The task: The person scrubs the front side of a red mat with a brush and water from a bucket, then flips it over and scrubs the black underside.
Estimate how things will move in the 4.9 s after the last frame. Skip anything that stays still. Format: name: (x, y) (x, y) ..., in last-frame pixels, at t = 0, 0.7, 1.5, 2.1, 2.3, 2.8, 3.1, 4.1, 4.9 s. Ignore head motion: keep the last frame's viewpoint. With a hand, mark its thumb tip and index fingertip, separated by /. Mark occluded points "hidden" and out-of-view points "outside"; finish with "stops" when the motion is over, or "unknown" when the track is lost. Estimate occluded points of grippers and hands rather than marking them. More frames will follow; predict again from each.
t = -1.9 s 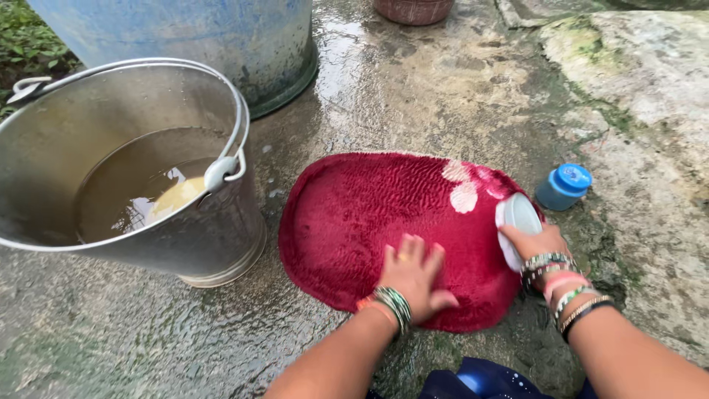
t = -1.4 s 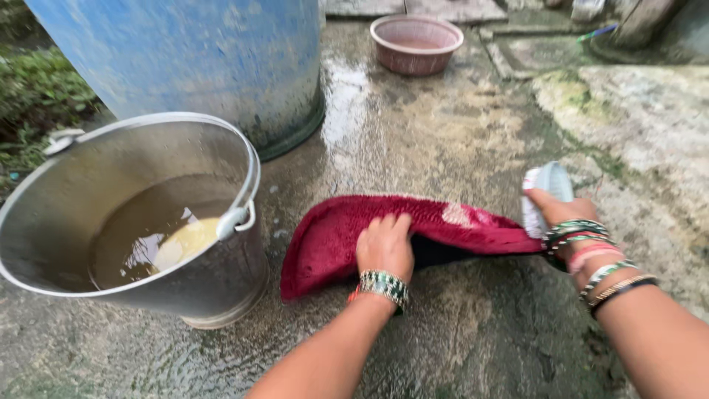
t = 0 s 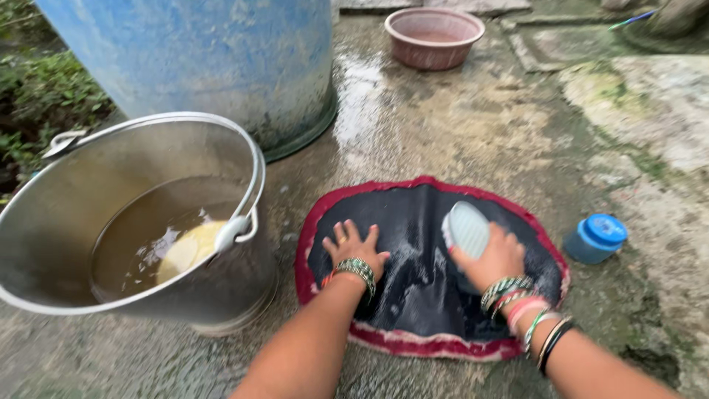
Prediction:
pale blue oval scrub brush: (468, 233) (458, 254) (474, 262) (473, 271) (463, 261) (509, 296) (344, 226) (485, 252) (523, 285)
left hand: (386, 254)/(372, 227) (468, 261)/(446, 240) (481, 299)/(471, 250) (478, 311)/(485, 269) (460, 294)/(472, 258) (499, 312)/(499, 278) (356, 255)/(359, 219) (485, 282)/(481, 258) (510, 304)/(535, 282)
right hand: (452, 250)/(494, 223) (472, 258)/(464, 255) (562, 274)/(574, 278) (560, 287)/(591, 270) (490, 297)/(511, 264) (507, 333)/(536, 284) (517, 347)/(537, 285) (512, 348)/(551, 282) (513, 349)/(552, 282)

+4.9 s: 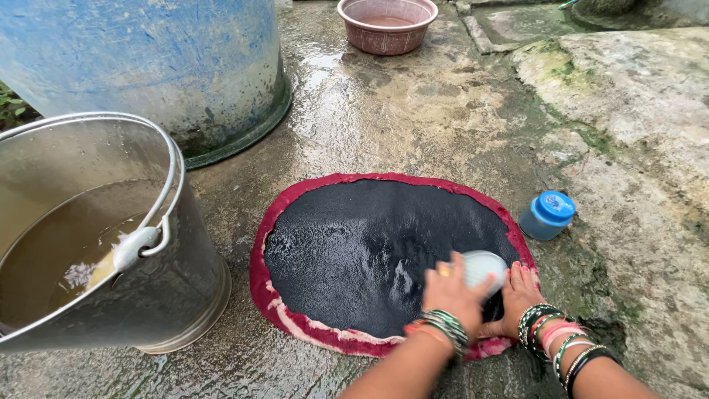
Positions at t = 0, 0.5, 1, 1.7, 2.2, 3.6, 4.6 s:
pale blue oval scrub brush: (481, 275) (363, 221) (282, 227) (301, 228) (449, 265) (462, 266) (294, 218)
left hand: (470, 296)/(492, 271) (374, 250)/(368, 227) (297, 250)/(306, 220) (315, 252)/(327, 220) (438, 292)/(457, 263) (448, 289)/(465, 263) (309, 233)/(313, 207)

